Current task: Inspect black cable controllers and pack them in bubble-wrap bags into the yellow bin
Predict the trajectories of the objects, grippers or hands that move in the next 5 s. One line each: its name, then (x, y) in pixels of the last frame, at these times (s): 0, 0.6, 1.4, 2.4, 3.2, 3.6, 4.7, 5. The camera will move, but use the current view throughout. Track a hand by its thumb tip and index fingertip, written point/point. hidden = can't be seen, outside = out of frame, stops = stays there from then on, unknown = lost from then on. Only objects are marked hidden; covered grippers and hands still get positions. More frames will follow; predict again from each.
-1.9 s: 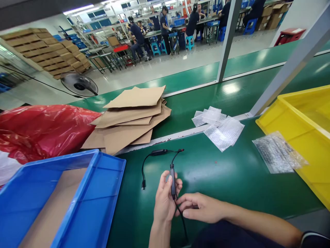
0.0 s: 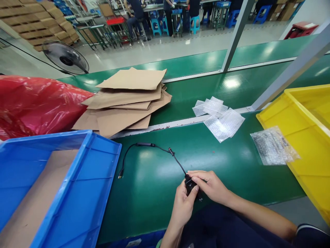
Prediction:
black cable controller: (190, 185) (200, 189) (175, 182) (190, 169) (218, 158) (190, 187) (191, 190) (188, 184)
bubble-wrap bag: (217, 129) (217, 129) (217, 129) (217, 129) (185, 150) (160, 181) (171, 177) (169, 176)
left hand: (198, 184)/(198, 175) (203, 191)/(205, 196) (179, 177)/(178, 175) (189, 157)/(196, 157) (170, 149)/(171, 150) (161, 185)/(159, 185) (183, 191)/(185, 195) (183, 189)/(185, 194)
right hand: (193, 178)/(186, 178) (199, 167)/(196, 167) (185, 187)/(185, 184) (202, 170)/(200, 175) (228, 158)/(225, 168) (198, 185)/(204, 193) (193, 193)/(191, 193) (193, 190)/(188, 182)

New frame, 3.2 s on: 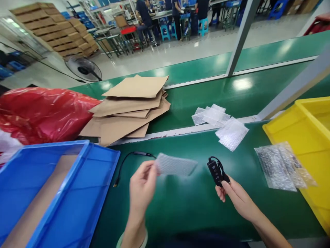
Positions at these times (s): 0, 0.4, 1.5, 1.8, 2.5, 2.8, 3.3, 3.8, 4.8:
black cable controller: (217, 173) (179, 205) (179, 209) (176, 203) (171, 205) (165, 201) (167, 196) (163, 200) hidden
bubble-wrap bag: (176, 165) (150, 197) (159, 194) (156, 194) (160, 195) (161, 197) (167, 194) (165, 198) (264, 163)
left hand: (158, 166)/(160, 166) (150, 202)/(149, 200) (170, 213)/(171, 219) (169, 212)/(170, 219) (170, 205)/(172, 212) (174, 212)/(176, 219) (180, 219)/(184, 223) (157, 198)/(162, 195) unknown
right hand: (222, 180)/(219, 190) (188, 208)/(194, 217) (182, 215)/(181, 214) (181, 212)/(178, 202) (180, 208)/(176, 205) (179, 206)/(179, 204) (176, 209)/(176, 201) (185, 193)/(184, 197) (256, 158)/(263, 143)

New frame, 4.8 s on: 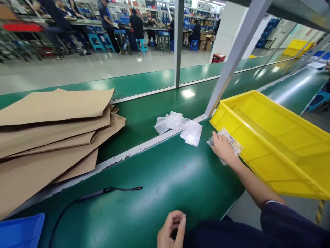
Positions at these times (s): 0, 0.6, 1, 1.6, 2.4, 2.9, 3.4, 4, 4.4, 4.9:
black cable controller: (95, 194) (93, 195) (87, 232) outside outside outside outside outside outside outside
right hand: (213, 145)/(214, 132) (201, 158)/(200, 147) outside/(125, 238) (152, 210)/(141, 215) outside outside (130, 237)/(128, 231) (143, 222)/(150, 214) outside/(147, 239) outside

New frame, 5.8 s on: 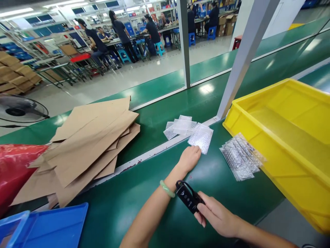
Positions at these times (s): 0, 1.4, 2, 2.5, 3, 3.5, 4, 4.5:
black cable controller: (189, 197) (161, 231) (150, 245) (151, 233) (153, 227) (149, 236) (153, 231) (150, 241)
bubble-wrap bag: (195, 139) (114, 212) (106, 237) (111, 245) (115, 235) (117, 229) (118, 231) (122, 238)
left hand: (198, 154)/(200, 157) (116, 246)/(113, 247) (126, 238)/(129, 240) (131, 238)/(133, 243) (136, 245)/(137, 247) (130, 242)/(130, 247) (130, 243)/(132, 247) outside
right hand: (196, 203)/(198, 212) (167, 236)/(176, 244) outside (160, 236)/(165, 240) (162, 230)/(164, 230) (160, 235)/(165, 239) (164, 230)/(167, 232) (157, 245)/(160, 241)

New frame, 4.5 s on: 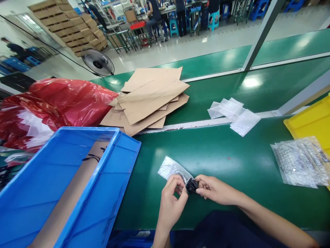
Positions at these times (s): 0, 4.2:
stack of bubble-bagged controllers: (300, 162) (254, 180)
left hand: (185, 187)/(186, 192) (257, 229)/(243, 193)
right hand: (196, 190)/(196, 189) (246, 186)/(265, 163)

